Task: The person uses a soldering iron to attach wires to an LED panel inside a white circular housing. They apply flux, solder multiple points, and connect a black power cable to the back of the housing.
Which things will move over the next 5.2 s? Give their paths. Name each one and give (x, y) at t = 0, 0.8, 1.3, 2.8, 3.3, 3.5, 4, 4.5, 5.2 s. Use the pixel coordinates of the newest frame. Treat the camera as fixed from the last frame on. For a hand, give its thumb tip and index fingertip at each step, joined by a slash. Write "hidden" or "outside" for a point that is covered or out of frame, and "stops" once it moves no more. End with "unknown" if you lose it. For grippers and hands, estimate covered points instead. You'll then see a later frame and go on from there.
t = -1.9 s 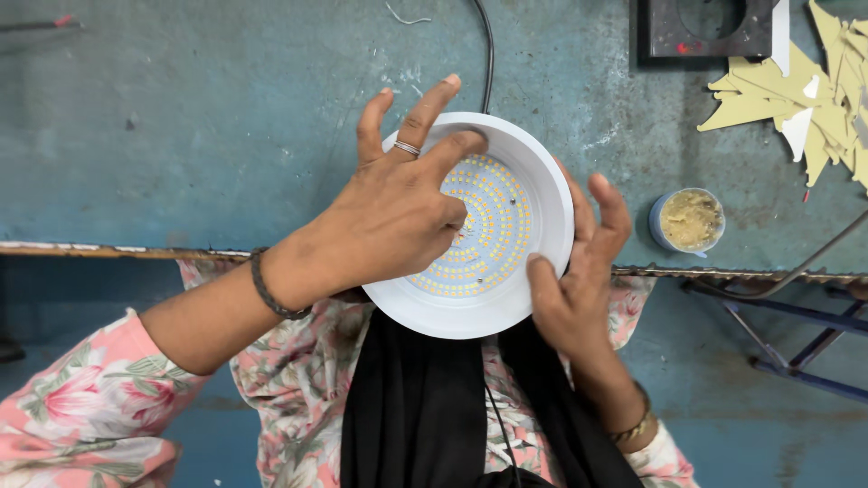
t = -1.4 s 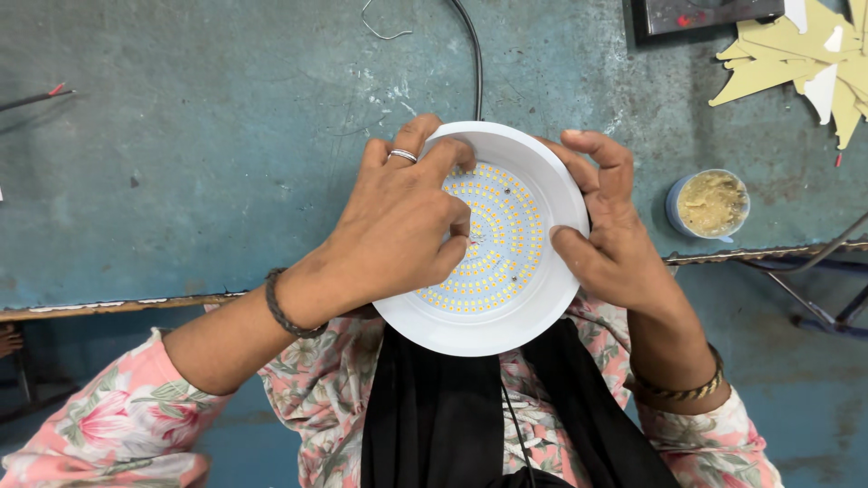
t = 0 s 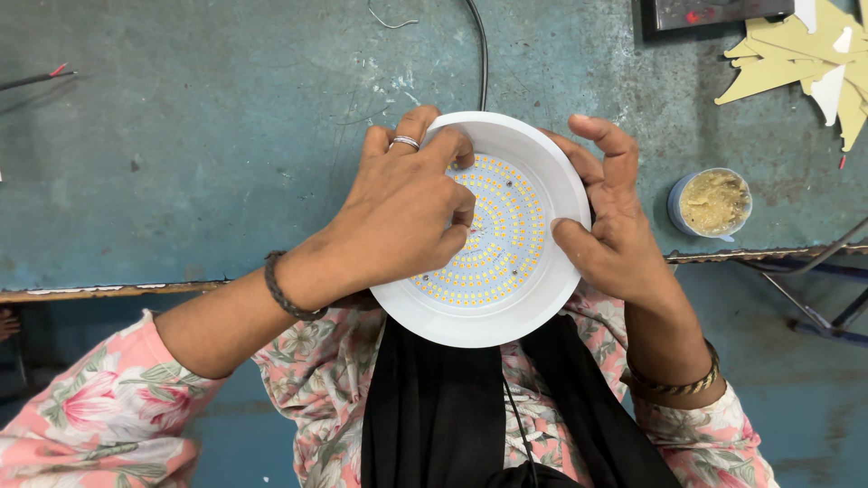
blue soldering iron: hidden hidden hidden hidden outside hidden hidden hidden (755, 275)
right hand: (560, 226)/(581, 122) (557, 220)/(590, 120) (551, 220)/(587, 122) outside outside outside outside outside (716, 249)/(707, 239)

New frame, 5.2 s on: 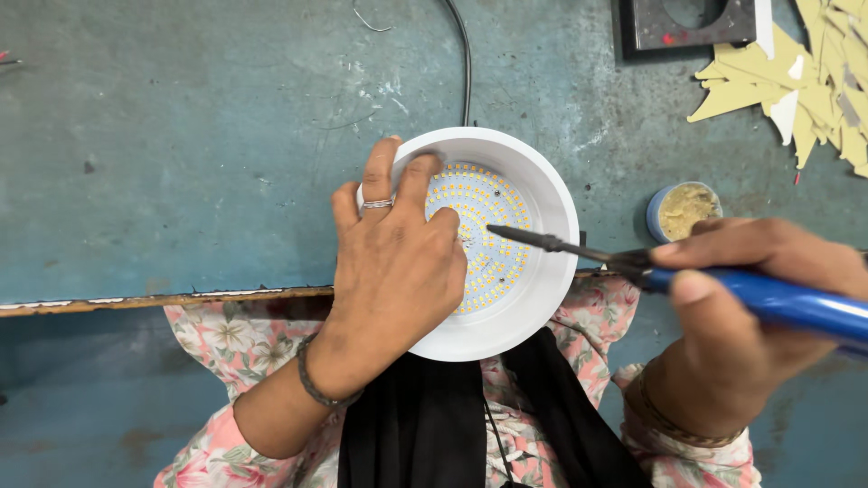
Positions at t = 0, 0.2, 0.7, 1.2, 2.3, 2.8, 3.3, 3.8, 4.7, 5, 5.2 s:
blue soldering iron: (732, 290) (691, 297) (668, 303) (669, 311) (665, 303) (678, 308) (663, 309) (686, 326) (712, 318) (719, 321) (711, 322)
right hand: (697, 266)/(687, 255) (617, 270)/(630, 255) (584, 272)/(593, 258) (587, 277)/(596, 265) (579, 272)/(583, 258) (594, 277)/(605, 259) (573, 279)/(583, 266) (601, 290)/(619, 274) (642, 285)/(653, 269) (656, 292)/(659, 280) (642, 297)/(649, 275)

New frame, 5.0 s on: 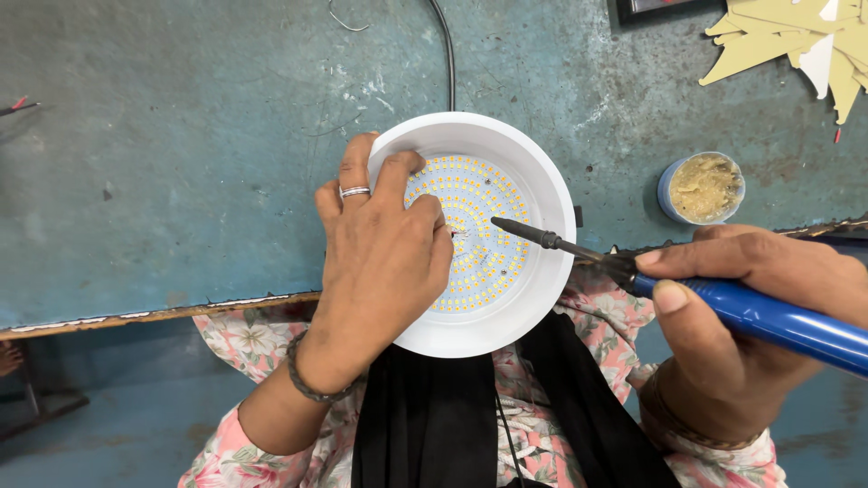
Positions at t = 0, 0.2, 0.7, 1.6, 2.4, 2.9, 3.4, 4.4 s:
blue soldering iron: (732, 304) (723, 305) (702, 299) (667, 302) (671, 297) (659, 305) (645, 332) (650, 322)
right hand: (660, 276)/(666, 262) (645, 282)/(654, 257) (627, 275)/(635, 252) (583, 273)/(581, 254) (582, 267)/(589, 248) (571, 276)/(575, 259) (557, 294)/(555, 277) (551, 287)/(559, 268)

